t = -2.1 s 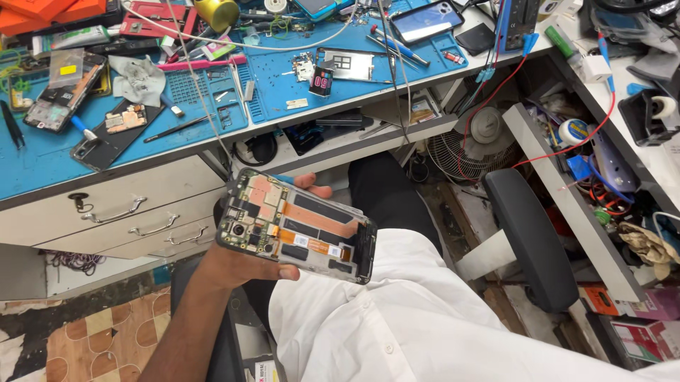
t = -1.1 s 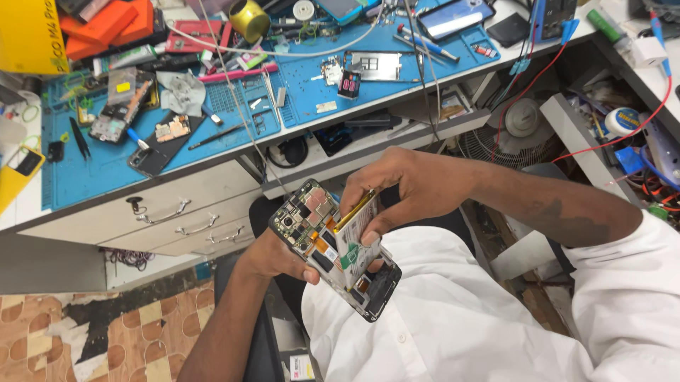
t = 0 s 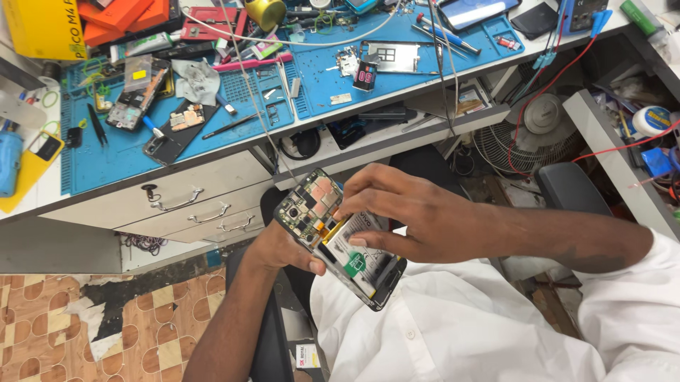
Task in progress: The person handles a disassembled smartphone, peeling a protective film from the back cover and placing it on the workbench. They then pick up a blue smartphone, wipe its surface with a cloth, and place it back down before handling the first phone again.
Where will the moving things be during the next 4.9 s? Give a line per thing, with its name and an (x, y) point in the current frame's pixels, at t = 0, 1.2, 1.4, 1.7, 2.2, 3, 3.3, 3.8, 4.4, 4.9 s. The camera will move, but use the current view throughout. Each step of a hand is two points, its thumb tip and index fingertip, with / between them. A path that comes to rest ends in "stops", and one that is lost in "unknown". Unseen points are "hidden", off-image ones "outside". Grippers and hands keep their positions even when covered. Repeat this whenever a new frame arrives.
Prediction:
disassembled smartphone: (339, 240) (338, 239) (328, 240) (329, 245) (335, 187) (347, 167) (349, 174) (346, 173) (351, 186) (348, 195)
white Vivo phone battery: (358, 253) (359, 252) (344, 249) (346, 257) (343, 199) (353, 180) (355, 187) (352, 188) (357, 200) (356, 209)
left hand: (321, 270)/(338, 196) (318, 275)/(341, 191) (310, 278)/(340, 189) (310, 280)/(343, 192) (326, 198)/(324, 179) (329, 190)/(339, 165) (338, 195)/(341, 170) (334, 199)/(336, 173) (341, 201)/(344, 183) (337, 196)/(334, 182)
right hand: (359, 249)/(341, 217) (360, 245)/(352, 187) (372, 221)/(357, 209) (378, 236)/(372, 243) (371, 191)/(363, 197) (376, 180)/(371, 183) (375, 190)/(379, 190) (397, 172)/(370, 174) (384, 197)/(372, 180) (376, 209)/(376, 197)

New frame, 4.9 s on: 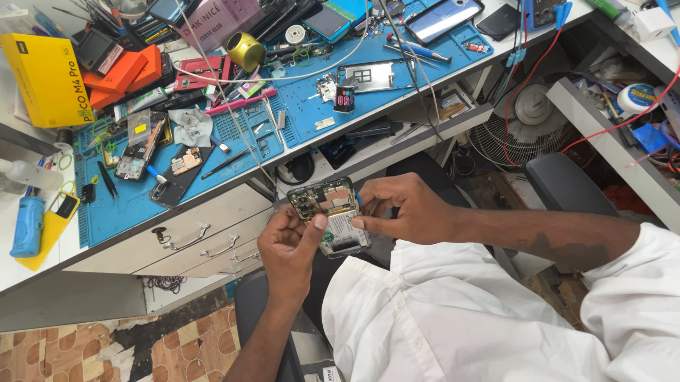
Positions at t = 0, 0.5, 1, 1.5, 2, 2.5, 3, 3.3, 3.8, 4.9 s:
white Vivo phone battery: (341, 228) (340, 230) (340, 231) (340, 231) (339, 233) (342, 234) (343, 246) (344, 246) (338, 237) (338, 237)
left hand: (321, 219)/(317, 206) (319, 219)/(317, 205) (322, 221)/(318, 205) (318, 219)/(315, 208) (318, 221)/(315, 213) (326, 227)/(313, 206) (336, 231)/(328, 215) (337, 232)/(327, 217) (333, 235)/(319, 208) (310, 231)/(305, 214)
right hand: (359, 226)/(358, 214) (358, 227)/(357, 216) (358, 225)/(356, 216) (356, 228)/(355, 218) (357, 231)/(358, 220) (357, 233)/(356, 221) (354, 242)/(354, 226) (355, 243)/(356, 229) (357, 236)/(357, 223) (359, 236)/(356, 222)

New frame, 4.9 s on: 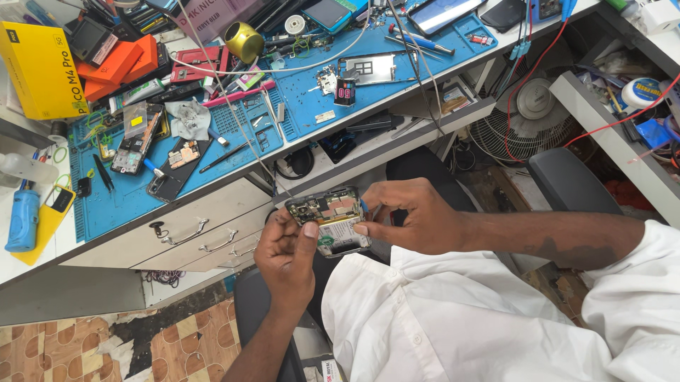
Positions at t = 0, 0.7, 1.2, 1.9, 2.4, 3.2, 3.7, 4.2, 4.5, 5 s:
disassembled smartphone: (331, 221) (329, 223) (325, 235) (325, 228) (331, 229) (325, 232) (331, 231) stops
white Vivo phone battery: (339, 232) (339, 236) (329, 248) (338, 239) (342, 235) hidden hidden hidden hidden hidden
left hand: (311, 226)/(306, 209) (328, 237)/(302, 198) (344, 241)/(317, 222) (323, 213)/(304, 201) (273, 230)/(297, 180) (300, 220)/(304, 210) (308, 214)/(310, 205) (308, 215)/(309, 205) (309, 214)/(310, 202) (312, 213)/(311, 197)
right hand: (361, 231)/(357, 217) (362, 239)/(360, 225) (363, 251)/(357, 235) (352, 232)/(343, 209) (364, 223)/(348, 228) (361, 218)/(349, 217) (362, 232)/(356, 231) stops

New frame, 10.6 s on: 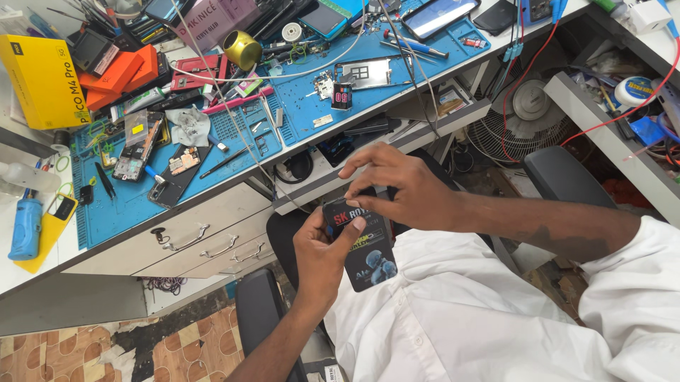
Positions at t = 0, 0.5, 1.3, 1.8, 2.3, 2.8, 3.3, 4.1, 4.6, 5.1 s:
disassembled smartphone: (361, 242) (368, 257) (369, 273) (372, 283) (370, 290) (368, 242) (370, 154) (441, 102) (440, 101) (447, 89)
black and pink glue tube: (341, 95) (341, 95) (341, 95) (341, 95) (341, 95) (341, 95) (341, 95) (341, 95) (355, 79) (239, 101)
left hand: (360, 222)/(355, 211) (358, 233)/(353, 221) (366, 264)/(360, 246) (373, 278)/(363, 260) (379, 289)/(366, 269) (371, 254)/(360, 246) (367, 185)/(344, 159) (356, 108)/(335, 85) (357, 94)/(348, 73) (262, 116)/(236, 87)
right hand: (355, 209)/(351, 196) (363, 245)/(362, 230) (373, 272)/(371, 266) (376, 286)/(373, 281) (381, 297)/(379, 288) (375, 237)/(351, 200) (388, 176)/(386, 172) (444, 126)/(438, 121) (441, 124)/(434, 121) (445, 116)/(439, 112)

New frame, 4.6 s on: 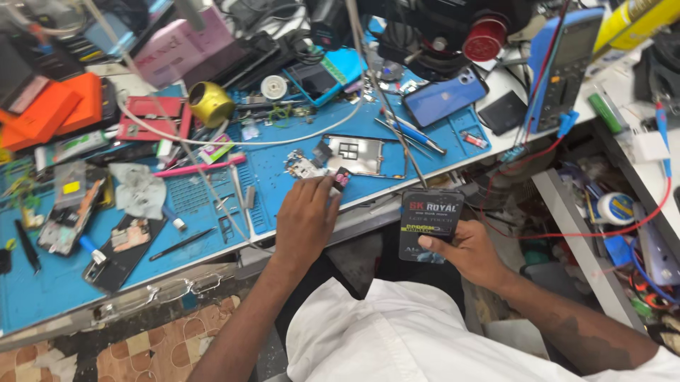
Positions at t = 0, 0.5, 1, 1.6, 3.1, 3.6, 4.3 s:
disassembled smartphone: (430, 226) (440, 215) (442, 215) (466, 204) (351, 176) (342, 170) (342, 170)
phone midframe with metal plate: (362, 156) (362, 156) (362, 156) (363, 160) (244, 200) (300, 197) (349, 201)
black and pink glue tube: (339, 179) (191, 192) (208, 184) stops
motherboard cover with black flap: (304, 166) (304, 166) (305, 174) (268, 162) stops
left hand: (339, 198)/(331, 176) (219, 206)/(187, 176) (315, 190)/(290, 143) (343, 186)/(350, 172) (234, 233)/(233, 227) (283, 223)/(288, 219) (357, 229)/(361, 223)
right hand: (426, 241)/(418, 231) (432, 232)/(425, 221) (435, 234)/(429, 225) (452, 220)/(450, 209) (368, 200)/(354, 172) (361, 207)/(353, 162) (370, 238)/(341, 181)

